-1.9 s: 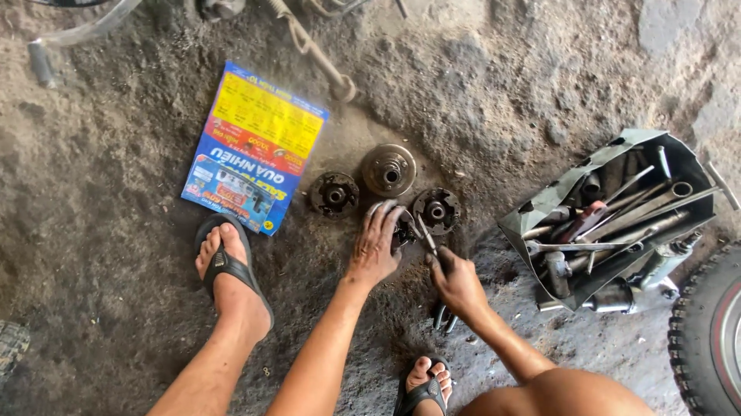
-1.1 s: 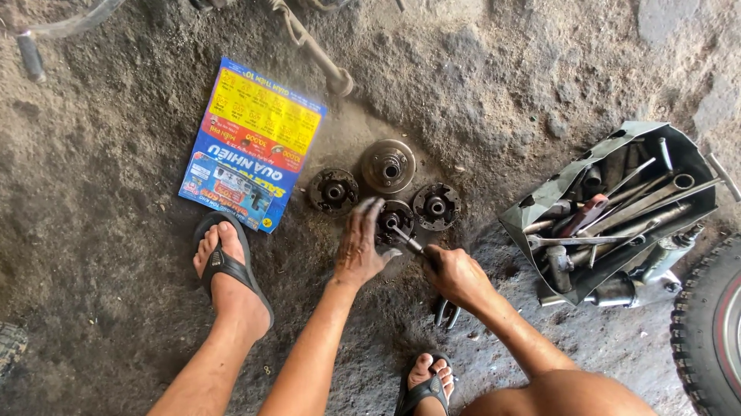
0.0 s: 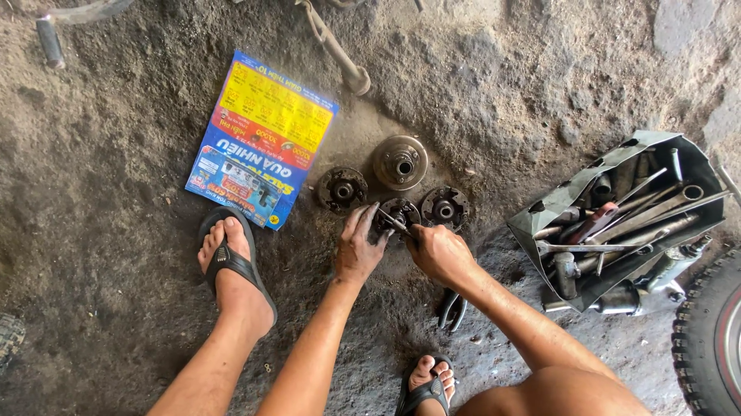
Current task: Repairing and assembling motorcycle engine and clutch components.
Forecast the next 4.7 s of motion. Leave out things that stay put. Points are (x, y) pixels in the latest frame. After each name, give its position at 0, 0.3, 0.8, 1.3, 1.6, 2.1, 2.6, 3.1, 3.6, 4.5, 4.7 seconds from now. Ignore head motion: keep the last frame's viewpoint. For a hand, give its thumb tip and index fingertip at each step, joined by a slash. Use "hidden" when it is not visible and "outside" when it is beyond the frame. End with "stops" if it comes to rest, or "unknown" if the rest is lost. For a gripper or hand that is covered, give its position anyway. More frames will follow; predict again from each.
black-handled circlip pliers: (406, 230) (410, 230) (414, 238) (400, 237) (400, 233) (400, 244) (384, 224) (386, 219) (394, 221) (456, 239) (441, 243)
dark round clutch shoe assembly: (397, 220) (397, 221) (398, 223) (401, 227) (403, 227) (402, 231) (396, 219) (391, 233) (392, 235) (390, 222) (387, 221)
left hand: (389, 231)/(375, 202) (385, 230)/(376, 209) (385, 230)/(377, 209) (383, 225)/(377, 211) (385, 226)/(378, 214) (384, 229)/(377, 214) (378, 222)/(376, 216) (379, 220)/(373, 213) (387, 225)/(375, 219) (394, 221)/(379, 195) (394, 244)/(369, 196)
right hand: (412, 238)/(416, 238) (414, 237)/(415, 237) (413, 246)/(413, 240) (407, 250)/(413, 255) (416, 250)/(420, 252) (395, 251)/(391, 258) (398, 243)/(403, 247) (404, 232)/(406, 230) (413, 236)/(419, 242) (453, 251)/(457, 249) (440, 256)/(444, 257)

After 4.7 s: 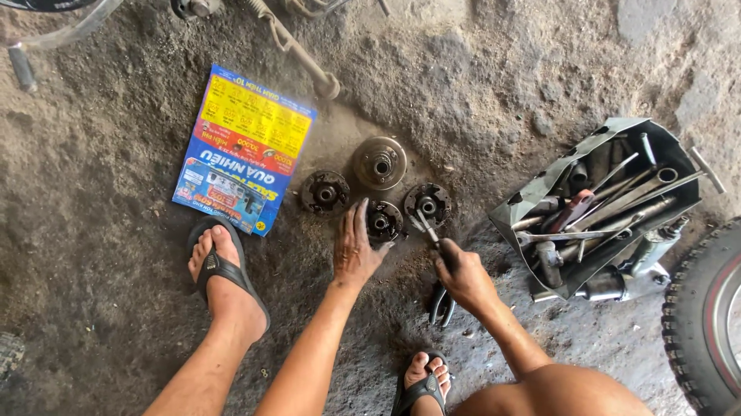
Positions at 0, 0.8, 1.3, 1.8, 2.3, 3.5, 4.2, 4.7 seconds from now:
black-handled circlip pliers: (435, 240) (396, 231) (399, 243) (388, 255) (381, 246) (372, 247) (373, 229) (383, 231)
dark round clutch shoe assembly: (381, 222) (387, 222) (385, 225) (382, 230) (384, 220) (384, 218) (368, 222) (365, 222)
left hand: (391, 244)/(361, 199) (376, 231)/(364, 205) (370, 228)/(364, 213) (374, 225)/(358, 208) (370, 217)/(360, 197) (356, 220)/(357, 199) (358, 237)/(343, 210) (357, 234)/(343, 213)
right hand: (434, 253)/(439, 253) (400, 237)/(405, 239) (393, 254)/(393, 252) (389, 265)/(394, 262) (386, 267)/(389, 248) (390, 270)/(386, 254) (381, 243)/(389, 236) (387, 245)/(384, 236)

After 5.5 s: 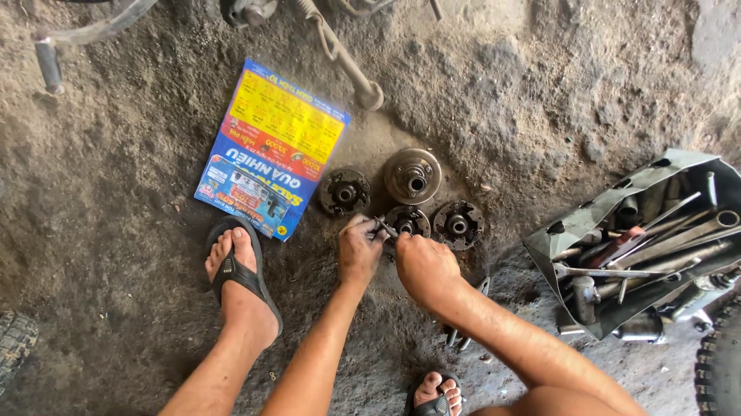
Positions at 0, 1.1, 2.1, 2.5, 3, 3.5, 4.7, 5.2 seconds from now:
black-handled circlip pliers: (393, 232) hidden (472, 204) (508, 241) hidden hidden (516, 227) (516, 227)
dark round clutch shoe assembly: (406, 225) (412, 211) (410, 220) (410, 220) (410, 220) (410, 220) hidden hidden
round clutch shoe assembly with silver back: (345, 193) (345, 193) (345, 193) (345, 193) (345, 193) (345, 193) (352, 171) (343, 178)
metal clutch drum: (412, 177) (412, 177) (412, 177) (412, 177) (412, 177) (412, 177) (421, 204) (429, 236)
small dark clutch piece: hidden hidden (364, 229) (385, 248) (388, 248) (391, 248) hidden hidden
left hand: (382, 232)/(378, 227) (366, 216)/(374, 224) (388, 225)/(373, 225) (395, 254)/(389, 241) (431, 255)/(427, 241) (384, 244)/(395, 243) (371, 195)/(324, 141) (362, 203)/(317, 148)
right hand: (410, 251)/(411, 251) (376, 232)/(379, 227) (471, 227)/(477, 220) (496, 263)/(517, 242) (461, 252)/(474, 208) (450, 250)/(463, 193) (422, 210)/(425, 185) (461, 244)/(458, 204)

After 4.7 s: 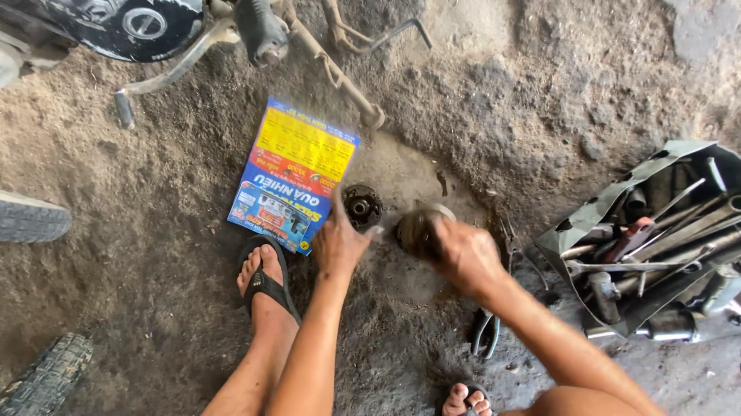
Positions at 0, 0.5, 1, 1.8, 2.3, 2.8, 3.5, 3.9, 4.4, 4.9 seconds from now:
round clutch shoe assembly with silver back: (360, 208) (353, 216) (344, 234) (397, 307) outside hidden hidden hidden hidden hidden
round clutch shoe assembly with pale plate: hidden (456, 257) (462, 272) (509, 314) outside hidden hidden outside outside outside
metal clutch drum: (423, 232) (437, 262) (437, 262) (437, 262) (437, 262) (437, 262) hidden hidden hidden hidden
left hand: (378, 228)/(332, 184) (370, 236)/(328, 191) (317, 257)/(341, 214) (367, 327)/(388, 312) unknown
right hand: (424, 237)/(424, 214) (469, 268)/(459, 230) (450, 295)/(466, 246) (491, 336)/(526, 291) outside outside unknown

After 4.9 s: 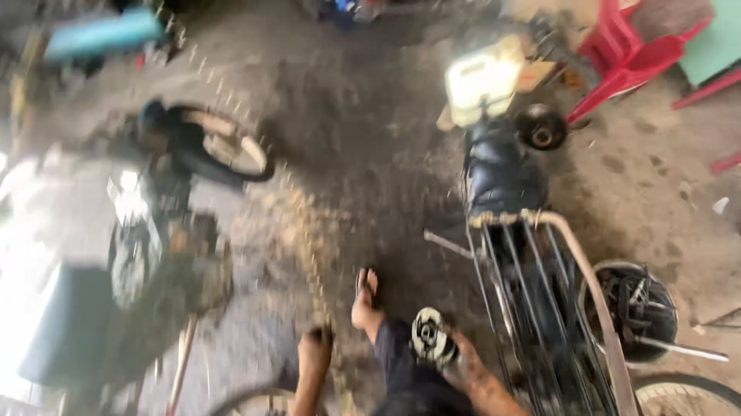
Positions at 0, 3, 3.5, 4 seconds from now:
round clutch shoe assembly with pale plate: (431, 336) hidden hidden (445, 169)
left hand: (328, 331)/(331, 344) (385, 73)/(387, 70) (329, 165)/(330, 159) (434, 167)/(425, 126)

